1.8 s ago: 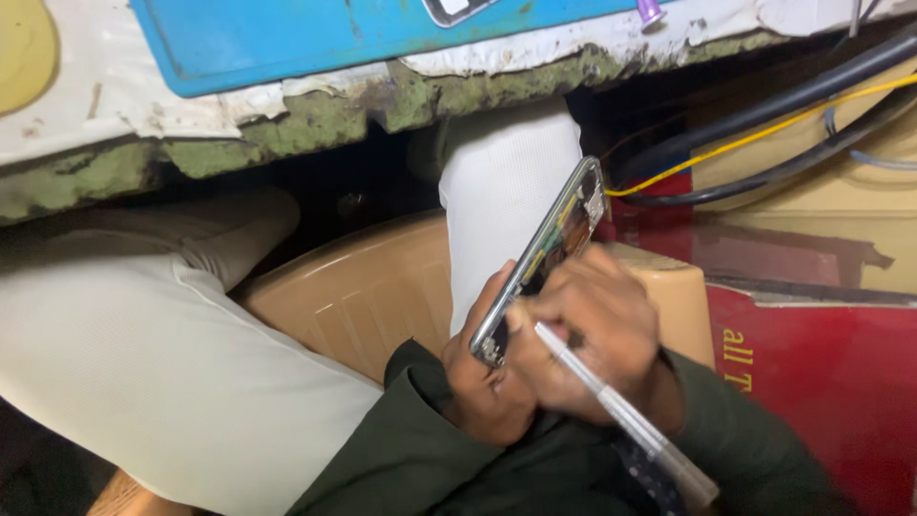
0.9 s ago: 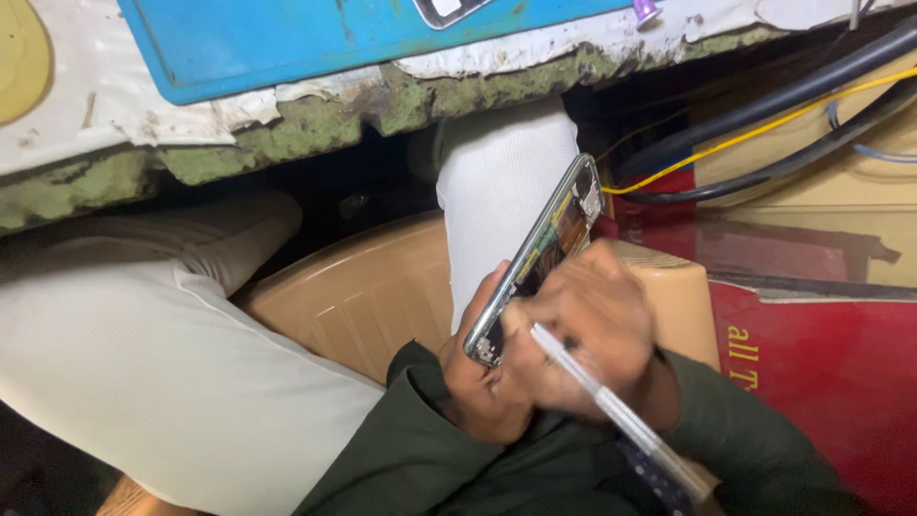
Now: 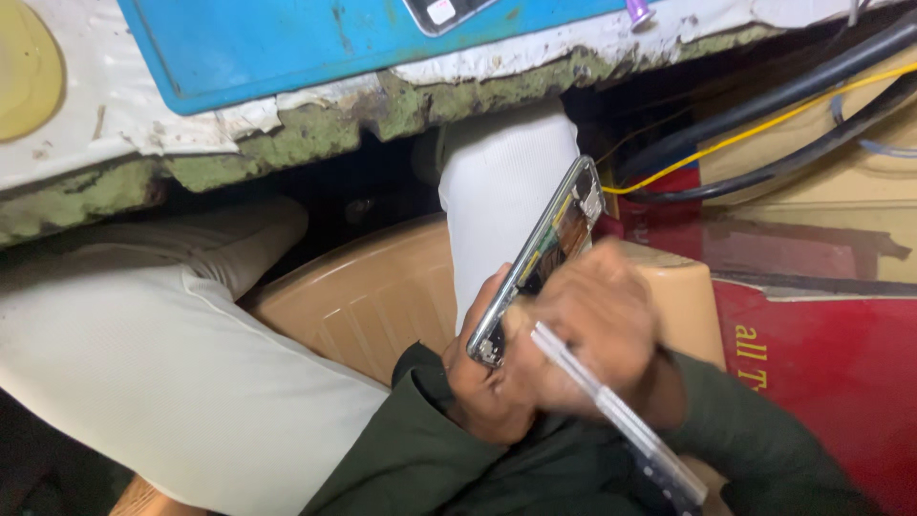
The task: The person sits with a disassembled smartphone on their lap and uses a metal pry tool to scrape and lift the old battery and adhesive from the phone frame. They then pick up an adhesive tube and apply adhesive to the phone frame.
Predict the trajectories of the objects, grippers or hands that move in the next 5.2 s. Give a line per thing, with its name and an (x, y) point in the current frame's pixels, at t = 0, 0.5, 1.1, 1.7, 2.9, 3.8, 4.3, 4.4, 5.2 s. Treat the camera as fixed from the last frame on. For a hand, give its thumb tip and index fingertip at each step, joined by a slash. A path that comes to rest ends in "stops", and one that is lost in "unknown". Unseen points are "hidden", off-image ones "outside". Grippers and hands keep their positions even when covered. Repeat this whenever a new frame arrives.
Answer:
opened smartphone: (540, 261) (524, 271) (509, 291) (510, 283) (514, 280) (515, 280) (517, 274) stops
metal pry tool: (608, 400) (619, 272) (589, 293) (591, 293) (590, 290) (592, 290) (598, 285) (598, 283) (605, 279)
left hand: (522, 331)/(498, 273) (512, 299)/(474, 252) (445, 327)/(444, 262) (429, 326)/(428, 298) (429, 302)/(426, 322) (441, 290)/(427, 309) (482, 250)/(414, 302) (489, 245)/(418, 298) (436, 302)/(445, 293)
right hand: (513, 315)/(533, 321) (559, 188)/(586, 167) (533, 206)/(559, 188) (527, 213)/(557, 192) (536, 197)/(562, 182) (538, 201)/(560, 187) (542, 196)/(565, 184) (545, 195)/(566, 183) (557, 190)/(587, 170)

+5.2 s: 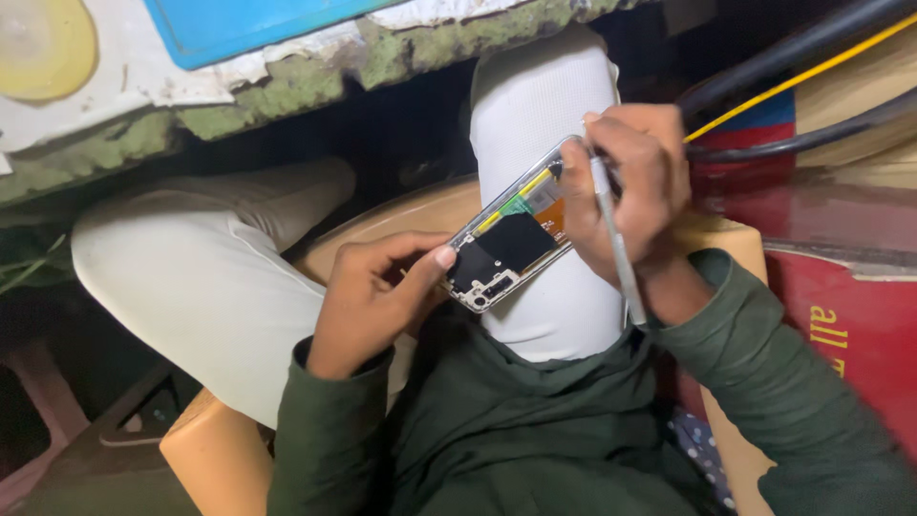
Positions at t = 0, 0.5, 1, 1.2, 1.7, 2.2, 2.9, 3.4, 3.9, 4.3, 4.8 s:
opened smartphone: (526, 228) (540, 225) (543, 235) (541, 246) (555, 278) (554, 277) (532, 280) (535, 278) (541, 279) (551, 282) (558, 282)
metal pry tool: (615, 236) (666, 214) (670, 218) (662, 230) (679, 261) (664, 350) (600, 436) (583, 454) (627, 282) (607, 289) (616, 300)
left hand: (447, 256)/(460, 248) (475, 243)/(470, 260) (533, 196)/(483, 263) (549, 175)/(494, 246) (547, 226)/(524, 257) (529, 249)/(527, 250) (509, 246)/(513, 226) (508, 245)/(511, 225) (525, 249)/(486, 201) (541, 249)/(524, 212) (545, 246)/(522, 217)
right hand: (569, 142)/(597, 118) (619, 129)/(629, 116) (631, 133)/(622, 122) (619, 158)/(610, 131) (596, 181)/(613, 157) (594, 249)/(590, 196) (555, 295)/(550, 254) (527, 436)/(555, 363) (575, 266)/(574, 230) (549, 244)/(556, 210) (540, 237)/(549, 225)

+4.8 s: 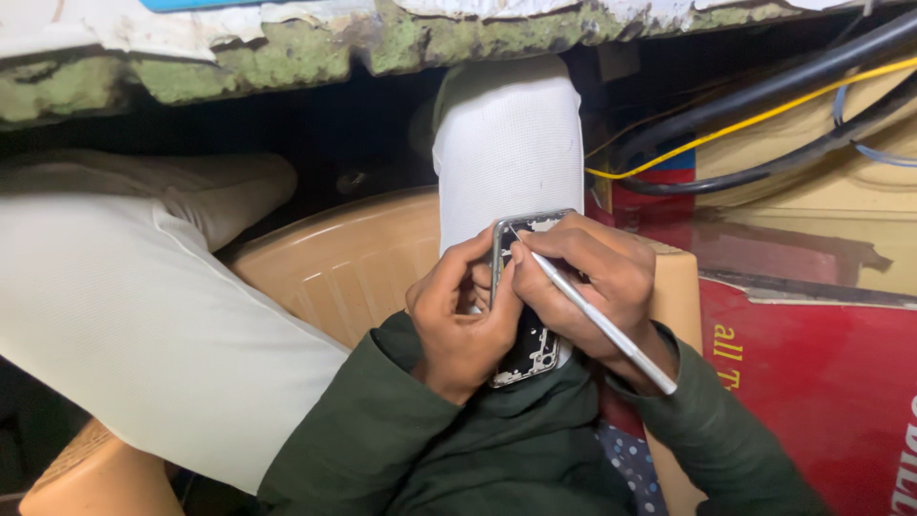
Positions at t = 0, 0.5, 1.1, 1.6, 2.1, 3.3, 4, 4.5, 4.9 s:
metal pry tool: (593, 315) (585, 319) (594, 316) (608, 320) (582, 332) (583, 331) (586, 331) (606, 312) (624, 300)
left hand: (518, 261)/(497, 230) (517, 264)/(497, 228) (520, 261)/(499, 227) (517, 268)/(492, 237) (519, 274)/(488, 241) (518, 279)/(477, 241) (505, 273)/(465, 241) (504, 271)/(468, 239) (502, 278)/(466, 246)
right hand: (519, 251)/(529, 239) (518, 248)/(530, 234) (522, 254)/(527, 241) (535, 245)/(550, 239) (513, 257)/(527, 251) (519, 251)/(534, 250) (522, 248)/(540, 252) (533, 233)/(547, 235) (555, 217)/(567, 231)

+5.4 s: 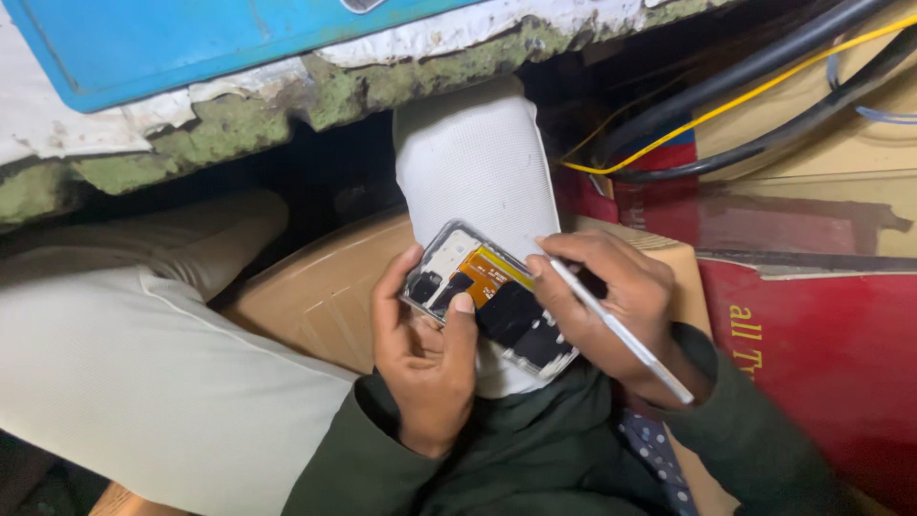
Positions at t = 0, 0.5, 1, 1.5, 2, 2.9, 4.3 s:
opened smartphone: (494, 298) (494, 276) (518, 263) stops
metal pry tool: (615, 324) (574, 250) (604, 347) (585, 369) (592, 357) (583, 377) (561, 400)
left hand: (461, 305)/(411, 251) (491, 296)/(491, 269) (504, 300)/(483, 263) (503, 302)/(478, 263) (504, 304)/(479, 264) (502, 300)/(477, 262) (508, 311)/(485, 264)
right hand: (540, 266)/(551, 243) (493, 188)/(507, 173) (511, 274)/(521, 259) (496, 284)/(507, 278) (500, 282)/(504, 275) (494, 297)/(501, 290) (470, 332)/(474, 323)

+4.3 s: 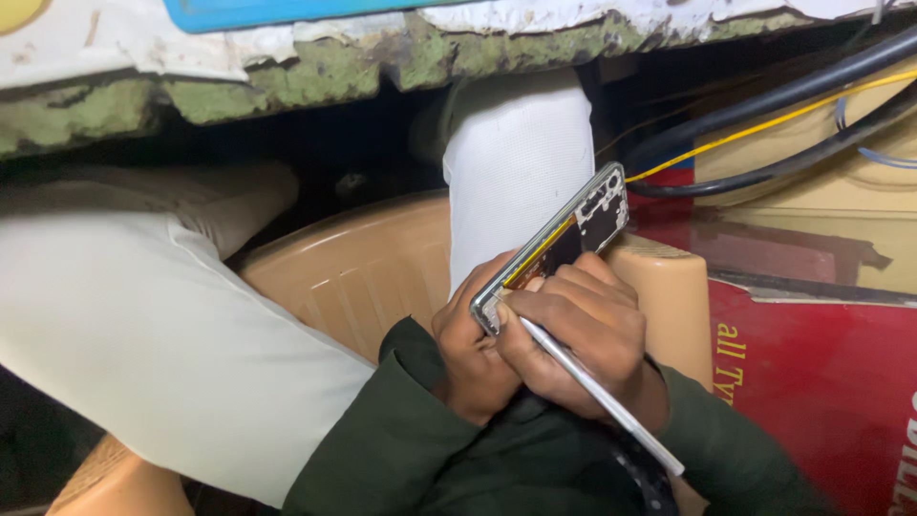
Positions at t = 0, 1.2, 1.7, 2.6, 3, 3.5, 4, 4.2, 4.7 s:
opened smartphone: (553, 252) (539, 256) (541, 257) (537, 259) (534, 255) stops
metal pry tool: (592, 387) (635, 326) (635, 332) (682, 275) (709, 225) (679, 283) (685, 289) (684, 287) (667, 266)
left hand: (538, 299)/(520, 251) (521, 293)/(509, 261) (524, 291)/(511, 258) (530, 294)/(515, 260) (516, 291)/(504, 258) (505, 287)/(501, 259) (507, 282)/(497, 251) stops
right hand: (502, 316)/(510, 306) (547, 254)/(557, 254) (545, 259)/(556, 259) (591, 217)/(598, 218) (627, 175)/(625, 179) (589, 210)/(614, 185) (595, 219)/(618, 184) (592, 225)/(617, 185) (591, 194)/(618, 158)

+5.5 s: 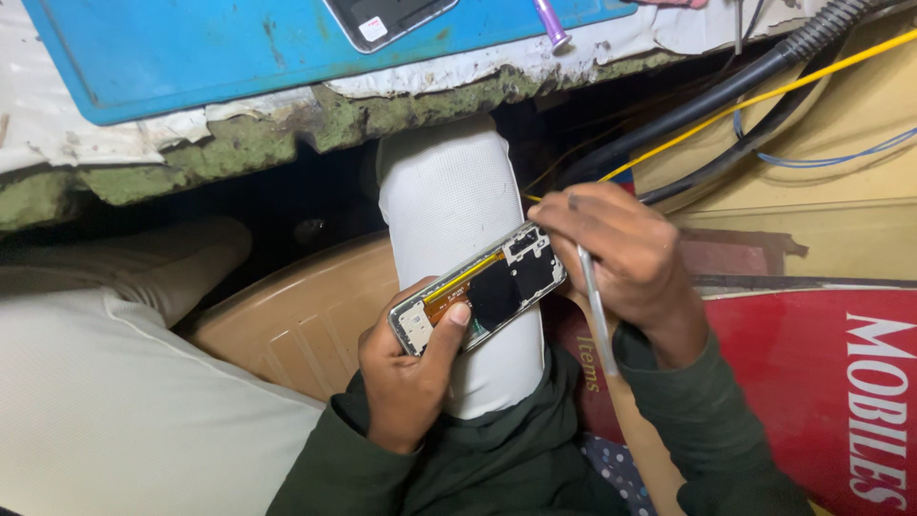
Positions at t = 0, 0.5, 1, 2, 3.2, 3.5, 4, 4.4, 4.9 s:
opened smartphone: (479, 291) (480, 285) (472, 285) (453, 286) (454, 289) (452, 286) (455, 287) (450, 289) (444, 292)
metal pry tool: (593, 294) (615, 269) (647, 261) (631, 284) (640, 282) (629, 281) (621, 282) (632, 275) (653, 252)
left hand: (458, 313)/(450, 287) (457, 310)/(448, 285) (448, 311)/(440, 287) (418, 307)/(420, 290) (422, 308)/(426, 292) (424, 309)/(428, 293) (425, 307)/(430, 293) (419, 307)/(427, 299) (416, 296)/(413, 280)
right hand: (550, 227)/(543, 209) (562, 212)/(563, 191) (597, 190)/(599, 179) (544, 221)/(530, 229) (544, 244)/(524, 216) (536, 229)/(521, 217) (541, 198)/(543, 233) (535, 231)/(522, 215) (549, 216)/(526, 232)

